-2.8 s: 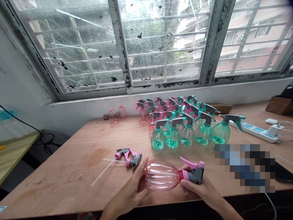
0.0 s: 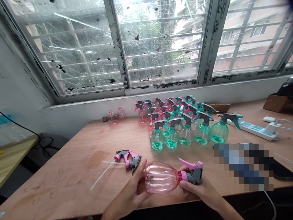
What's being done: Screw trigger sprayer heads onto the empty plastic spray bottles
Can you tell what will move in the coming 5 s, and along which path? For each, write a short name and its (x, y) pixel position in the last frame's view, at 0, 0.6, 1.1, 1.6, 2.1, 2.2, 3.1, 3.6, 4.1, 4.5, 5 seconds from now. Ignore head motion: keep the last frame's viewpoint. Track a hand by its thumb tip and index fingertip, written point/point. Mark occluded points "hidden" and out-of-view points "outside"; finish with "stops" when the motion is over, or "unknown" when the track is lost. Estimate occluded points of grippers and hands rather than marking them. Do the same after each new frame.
left hand: (151, 191)/(146, 159) (153, 192)/(147, 160) (154, 196)/(147, 160) (153, 197)/(147, 160) (154, 199)/(147, 159) (154, 198)/(148, 160) (153, 197)/(143, 157) (152, 195)/(146, 159) (152, 193)/(146, 159) (153, 198)/(146, 160) (152, 198)/(143, 158)

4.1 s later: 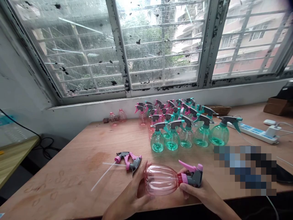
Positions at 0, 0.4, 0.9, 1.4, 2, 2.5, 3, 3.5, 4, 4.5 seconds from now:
pink and grey trigger sprayer head: (194, 177) (194, 177) (194, 177) (194, 177) (194, 177) (195, 177) (195, 176) (194, 173) (190, 170) (193, 171)
right hand: (180, 183)/(179, 179) (181, 183)/(180, 178) (181, 183)/(180, 177) (181, 183)/(180, 177) (181, 183)/(180, 177) (181, 183)/(180, 178) (181, 182)/(181, 178) (183, 177)/(184, 179) (178, 173)/(179, 174) (181, 175)/(182, 174)

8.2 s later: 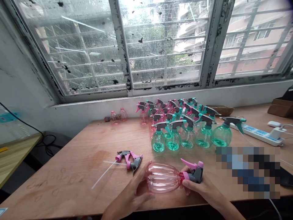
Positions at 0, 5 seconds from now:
pink transparent bottle: (163, 177) (143, 125)
pink and grey trigger sprayer head: (195, 174) (141, 113)
left hand: (153, 196)/(150, 163) (130, 116)/(127, 112)

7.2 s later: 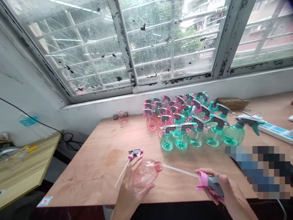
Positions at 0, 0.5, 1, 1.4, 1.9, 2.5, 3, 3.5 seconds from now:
pink transparent bottle: (146, 173) (160, 186) (164, 181) (160, 178) (161, 171) (158, 169) (158, 162) (165, 172)
pink and grey trigger sprayer head: (211, 183) (202, 197) (190, 183) (184, 182) (187, 179) (183, 178) (181, 170) (190, 176)
left hand: (151, 182)/(142, 160) (164, 200)/(160, 175) (165, 186)/(157, 166) (153, 171)/(146, 160) (157, 173)/(151, 160) (153, 170)/(150, 163) (157, 164)/(149, 153) (167, 185)/(155, 158)
right hand: (222, 174)/(196, 176) (203, 188)/(187, 184) (180, 186)/(178, 175) (177, 186)/(174, 173) (180, 180)/(178, 171) (175, 178)/(176, 173) (173, 169)/(174, 166) (181, 176)/(180, 174)

